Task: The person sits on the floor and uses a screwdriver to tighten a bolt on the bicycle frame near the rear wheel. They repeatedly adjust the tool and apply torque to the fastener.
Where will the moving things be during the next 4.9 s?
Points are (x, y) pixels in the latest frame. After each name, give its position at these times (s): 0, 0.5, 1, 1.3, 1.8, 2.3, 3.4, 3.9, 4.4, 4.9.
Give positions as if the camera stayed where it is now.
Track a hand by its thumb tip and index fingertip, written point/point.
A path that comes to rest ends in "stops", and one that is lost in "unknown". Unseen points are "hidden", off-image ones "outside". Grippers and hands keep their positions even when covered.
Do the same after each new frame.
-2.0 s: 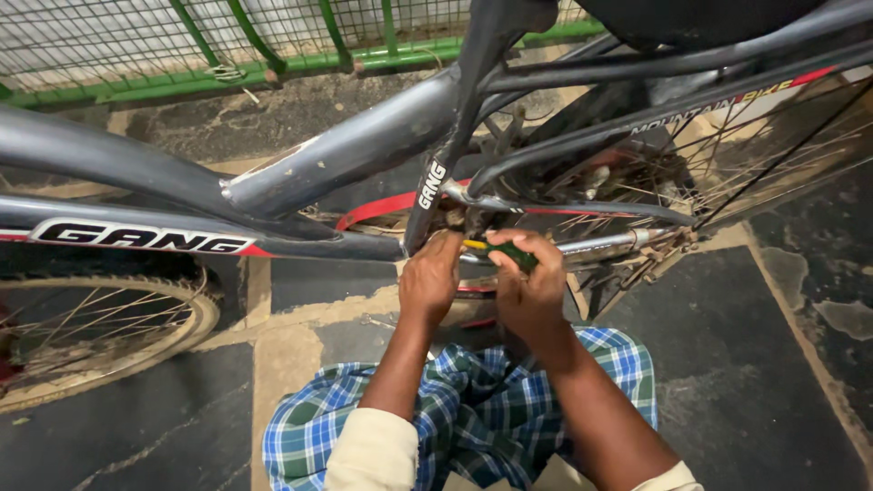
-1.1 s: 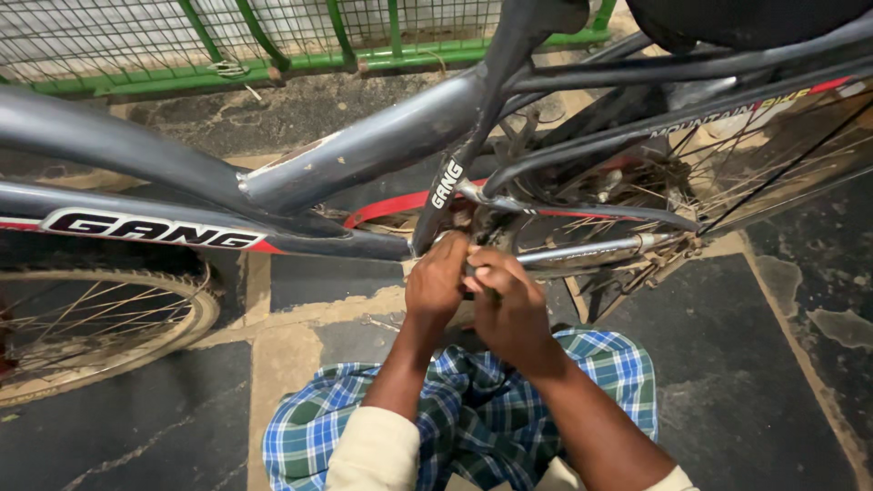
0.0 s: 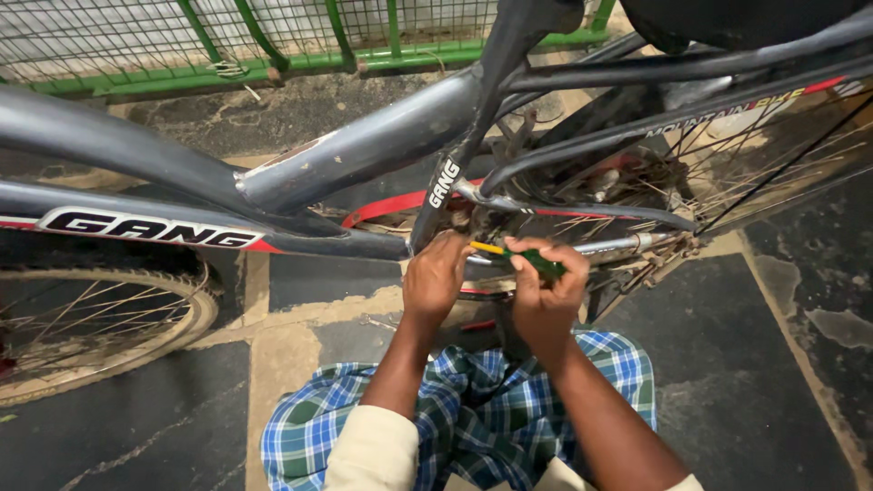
green-handled screwdriver with yellow shaft: (518, 256) (538, 254) (514, 257) (460, 291) (510, 265) (493, 268) (474, 282) (488, 271) (483, 272) (523, 247)
left hand: (469, 250)/(464, 241) (436, 246)/(444, 226) (431, 245)/(436, 234) (451, 250)/(457, 243) (473, 255)/(468, 243) (470, 254)/(472, 241) (466, 264)/(470, 240) (466, 258)/(474, 242) stops
right hand: (517, 258)/(546, 250) (539, 254)/(574, 247) (516, 256)/(540, 249) (447, 324)/(449, 311) (508, 270)/(532, 267) (493, 279)/(510, 279) (468, 306)/(462, 305) (490, 283)/(500, 282) (484, 285)/(495, 282) (521, 245)/(545, 228)

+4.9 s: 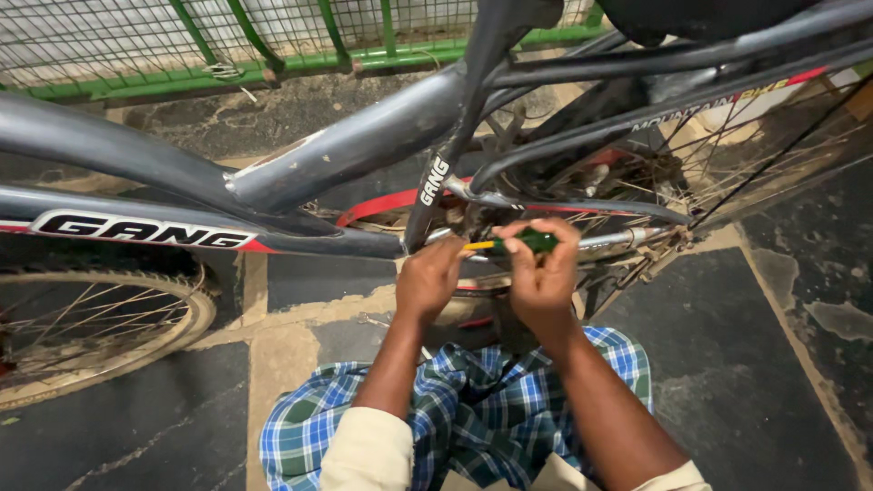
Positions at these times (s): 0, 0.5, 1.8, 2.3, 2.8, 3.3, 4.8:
green-handled screwdriver with yellow shaft: (513, 243) (485, 231) (500, 275) (486, 272) hidden hidden (480, 257)
left hand: (459, 254)/(462, 241) (453, 246)/(461, 236) (451, 239)/(455, 231) (452, 239)/(458, 228) (466, 272)/(468, 242) (462, 262)/(465, 237) (464, 275)/(457, 243)
right hand: (511, 241)/(533, 224) (473, 235)/(486, 206) (492, 277)/(515, 266) (483, 275)/(503, 269) (429, 304)/(450, 282) (450, 294)/(456, 275) (473, 255)/(477, 235)

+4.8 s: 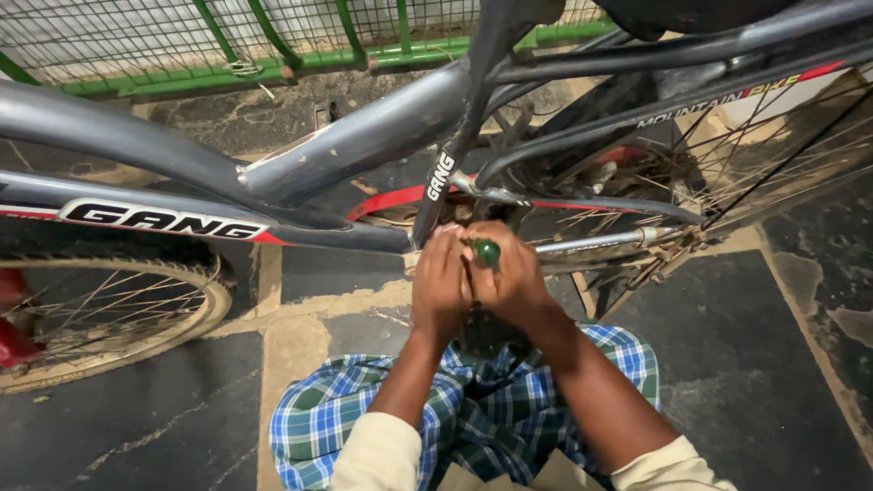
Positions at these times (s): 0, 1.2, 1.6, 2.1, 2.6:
green-handled screwdriver with yellow shaft: (483, 252) (465, 235) (466, 234) (468, 246) (467, 250)
left hand: (468, 271)/(461, 239) (453, 244)/(457, 224) (452, 243)/(458, 227) (455, 246)/(461, 231) (459, 247)/(462, 231)
right hand: (476, 250)/(479, 230) (532, 229)/(586, 195) (520, 270)/(548, 228) (522, 268)/(530, 242) (548, 253)/(550, 253)

